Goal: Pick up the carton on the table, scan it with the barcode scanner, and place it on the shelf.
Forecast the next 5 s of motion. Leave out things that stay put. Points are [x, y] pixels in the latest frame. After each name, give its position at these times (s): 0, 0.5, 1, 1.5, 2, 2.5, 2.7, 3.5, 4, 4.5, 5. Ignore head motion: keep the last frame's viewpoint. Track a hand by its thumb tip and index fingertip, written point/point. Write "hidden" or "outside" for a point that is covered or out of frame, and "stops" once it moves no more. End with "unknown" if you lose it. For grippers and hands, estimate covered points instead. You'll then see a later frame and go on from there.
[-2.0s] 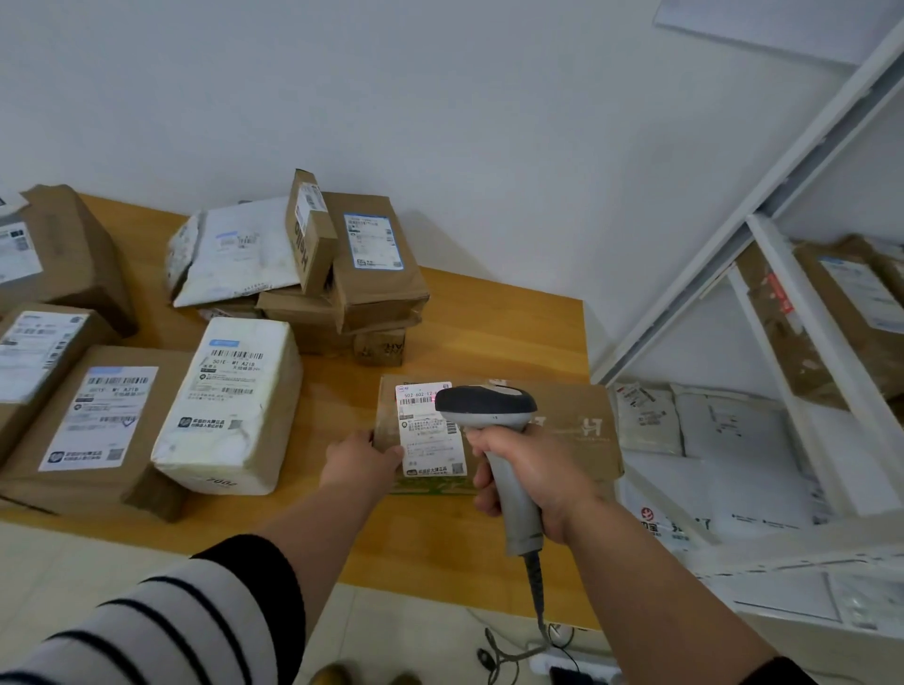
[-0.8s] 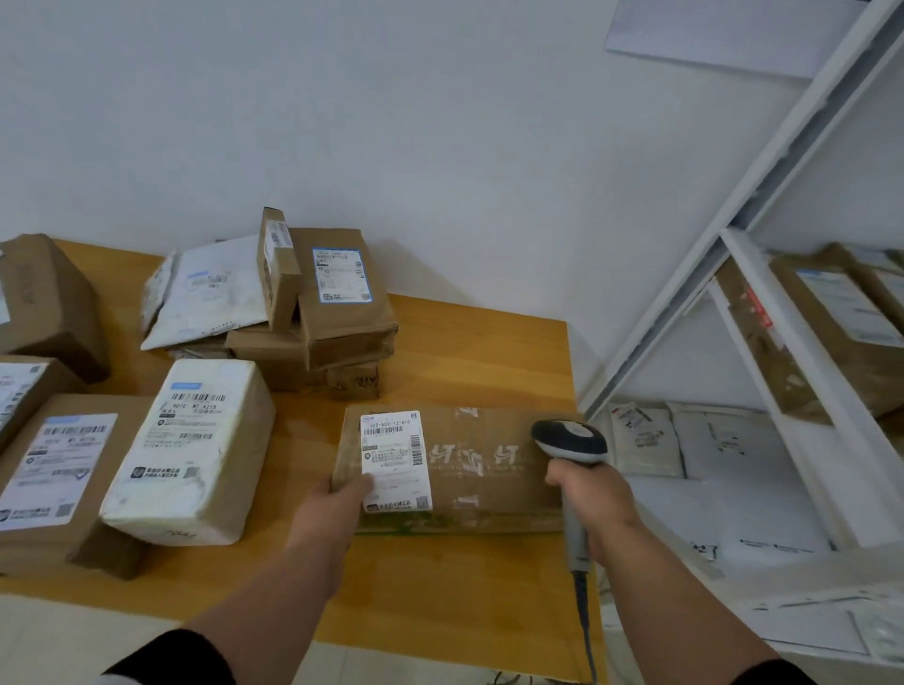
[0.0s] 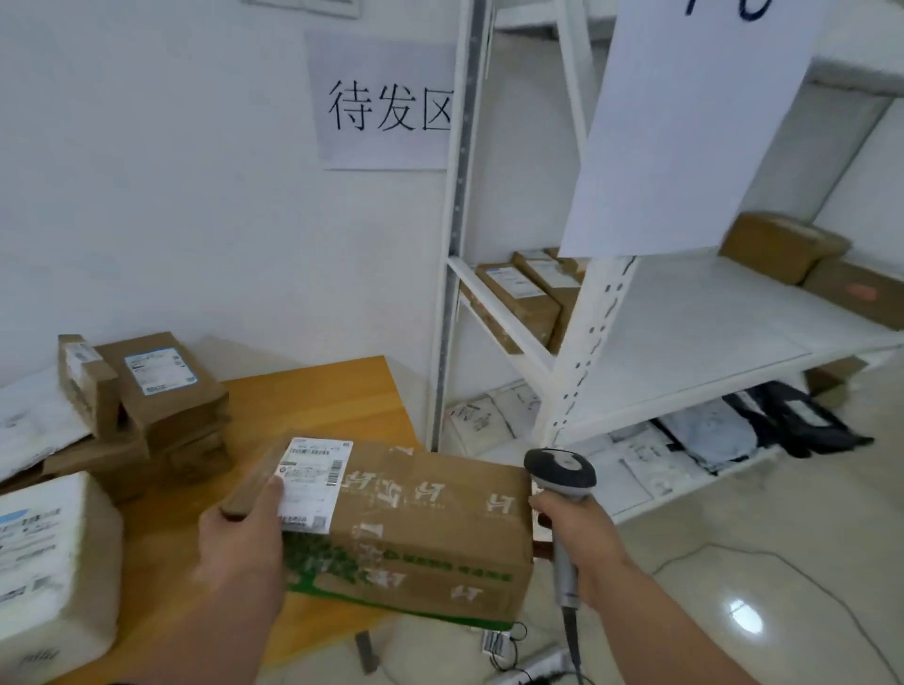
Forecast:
gray handheld barcode scanner: [562, 503] [847, 557] outside outside outside outside outside [849, 254] [840, 262] [820, 280] [784, 364]
large carton with green print: [398, 525] [726, 593] outside outside outside outside [897, 262] [838, 225] [870, 220] [880, 237] hidden
left hand: [272, 476]/[235, 501] [522, 479]/[482, 505] [768, 429]/[689, 440] [783, 339]/[714, 336] [814, 293]/[790, 282] [887, 299]/[846, 296] [852, 285]/[828, 277] [799, 266]/[790, 252] [805, 274]/[777, 252] [777, 303]/[741, 290] [746, 396]/[699, 394]
right hand: [525, 502]/[528, 503] [804, 556]/[792, 546] outside outside outside outside [901, 305]/[896, 302] [837, 249]/[832, 256] [830, 258]/[826, 267] [813, 275]/[805, 285] [783, 373]/[777, 378]

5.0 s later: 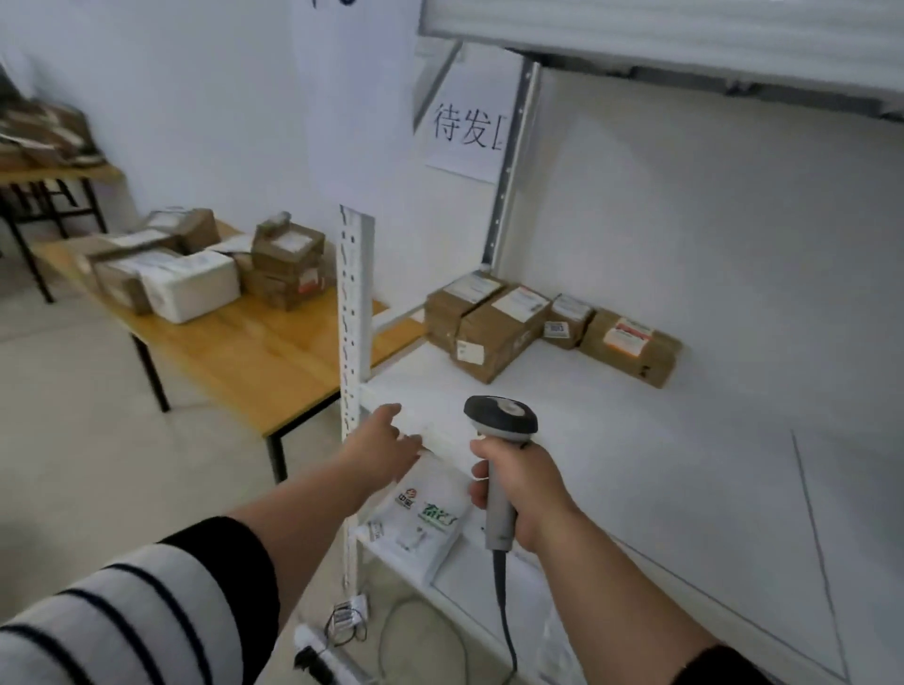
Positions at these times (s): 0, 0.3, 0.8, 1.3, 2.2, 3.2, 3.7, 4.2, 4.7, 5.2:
gray handheld barcode scanner: [500, 452] [358, 384] [232, 303] [197, 272] [301, 256] [285, 246] [244, 221] [232, 216] [232, 224] [219, 235]
brown carton with blue-bordered label: [290, 249] [290, 249] [290, 249] [290, 249] [288, 243] [282, 260] [264, 243] [258, 238] [250, 231] [234, 231]
left hand: [418, 431]/[396, 399] [308, 392]/[292, 378] [165, 317]/[158, 316] [135, 270]/[137, 274] [261, 242]/[252, 253] [242, 278]/[252, 278] [219, 266]/[229, 262] [212, 261]/[224, 257] [208, 236]/[216, 240] [193, 208]/[198, 214]
right hand: [473, 446]/[472, 453] [332, 385]/[334, 392] [208, 298]/[213, 308] [179, 266]/[183, 273] [289, 249]/[299, 256] [278, 243]/[280, 243] [232, 221]/[232, 222] [222, 216]/[220, 216] [221, 224]/[223, 228] [210, 244]/[208, 242]

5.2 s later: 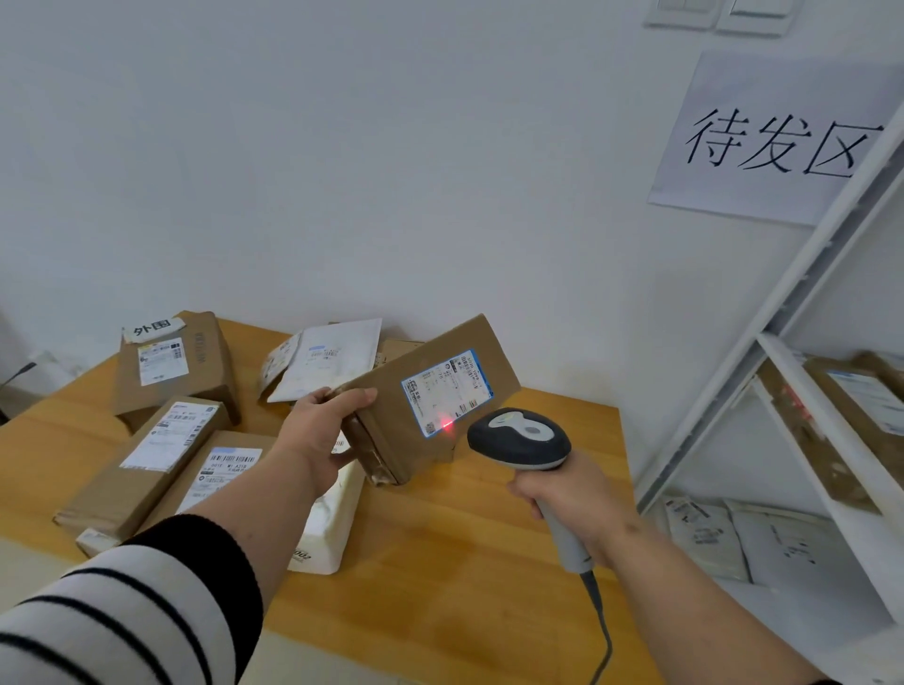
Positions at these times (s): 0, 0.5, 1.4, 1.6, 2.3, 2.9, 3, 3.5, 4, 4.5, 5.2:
gray handheld barcode scanner: [531, 469] [538, 478] [717, 591] outside outside hidden hidden hidden hidden outside outside
brown carton with blue-bordered label: [427, 400] [432, 410] [671, 554] outside hidden hidden hidden hidden outside outside outside
left hand: [375, 395]/[355, 391] [377, 401]/[355, 396] [549, 569]/[533, 549] outside/[655, 684] outside unknown
right hand: [511, 489]/[531, 497] [517, 499]/[537, 510] [682, 620]/[673, 592] outside outside unknown

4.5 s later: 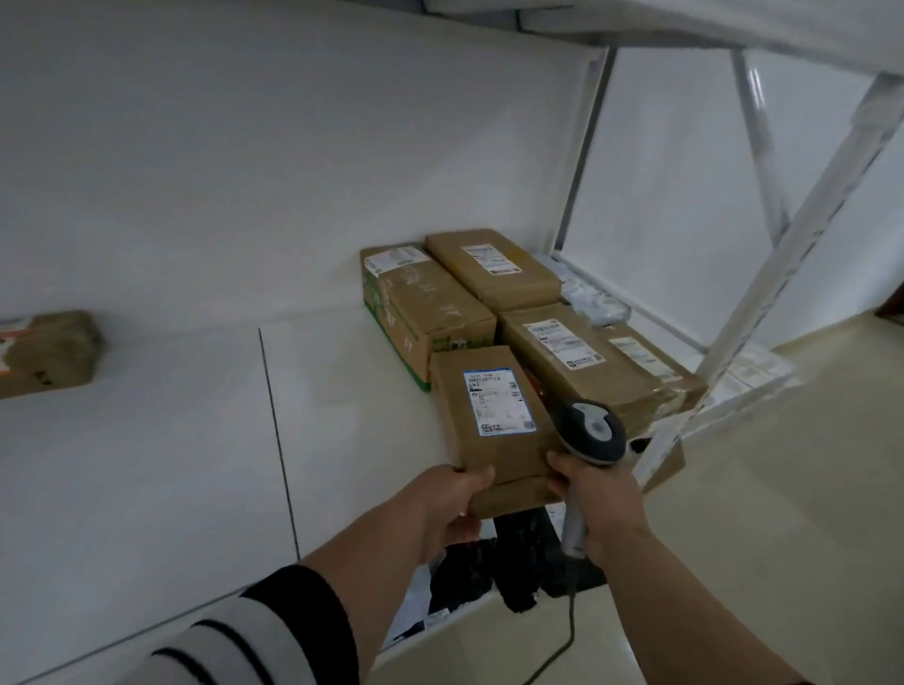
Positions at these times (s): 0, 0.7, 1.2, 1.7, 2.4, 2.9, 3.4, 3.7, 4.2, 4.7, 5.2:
gray handheld barcode scanner: [583, 455] [611, 466] [330, 600] outside hidden hidden hidden hidden hidden hidden hidden
brown carton with blue-bordered label: [497, 427] [523, 427] [457, 495] hidden hidden hidden hidden hidden hidden hidden hidden
left hand: [497, 467]/[490, 479] [501, 460]/[464, 440] [179, 632]/[189, 618] unknown
right hand: [547, 455]/[559, 443] [572, 461]/[585, 467] [280, 606]/[292, 612] outside unknown

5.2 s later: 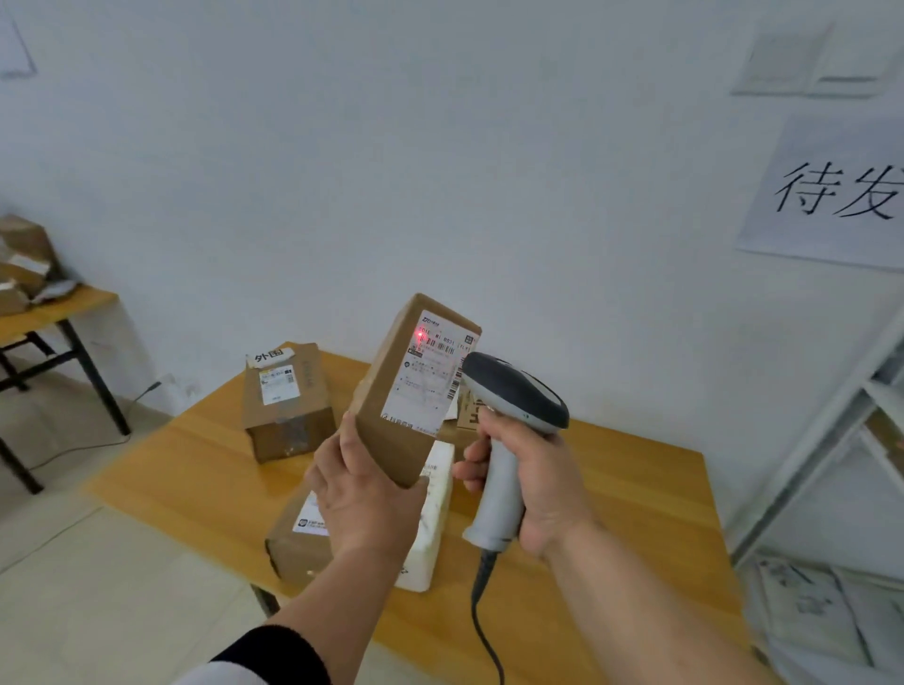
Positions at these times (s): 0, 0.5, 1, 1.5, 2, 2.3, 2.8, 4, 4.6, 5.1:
gray handheld barcode scanner: [508, 431] [574, 452] [600, 469] [621, 516] [603, 572] [617, 614] outside hidden outside outside
long narrow brown carton with white label: [414, 391] [462, 397] [477, 404] [493, 399] [484, 423] [491, 441] [620, 577] hidden outside outside
left hand: [424, 469]/[340, 411] [469, 479]/[387, 413] [484, 493]/[401, 421] [458, 473]/[409, 376] [432, 497]/[399, 389] [433, 515]/[403, 404] [598, 683]/[522, 517] unknown
right hand: [472, 416]/[470, 431] [534, 428]/[530, 452] [559, 446]/[553, 457] [580, 527]/[597, 533] [568, 598]/[580, 588] [585, 635]/[599, 626] outside unknown

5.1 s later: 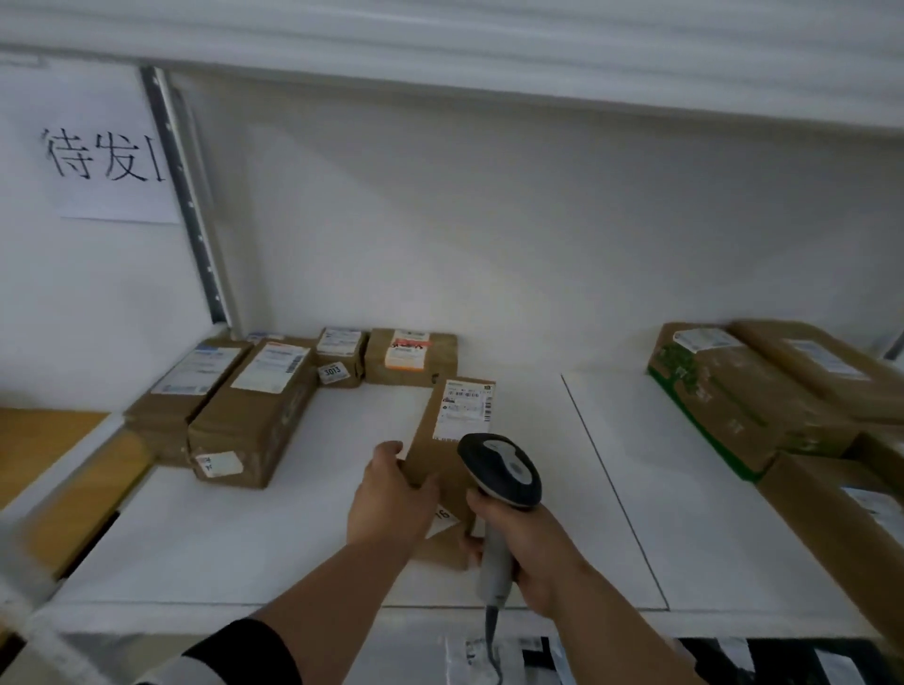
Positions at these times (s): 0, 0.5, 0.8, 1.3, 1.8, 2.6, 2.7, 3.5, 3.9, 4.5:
gray handheld barcode scanner: [497, 500] [356, 434] [335, 416] [334, 431] [173, 581] outside outside outside outside outside
long narrow brown carton with white label: [452, 455] [295, 406] [275, 388] [258, 393] [224, 428] hidden hidden hidden hidden hidden
left hand: [434, 473]/[400, 438] [303, 442]/[294, 408] [268, 425]/[274, 385] [252, 457]/[238, 392] [111, 623]/[103, 552] outside outside outside outside outside
right hand: [463, 495]/[471, 488] [319, 429]/[333, 432] [302, 407]/[314, 411] [303, 415]/[317, 415] [119, 580]/[134, 597] outside outside outside outside outside

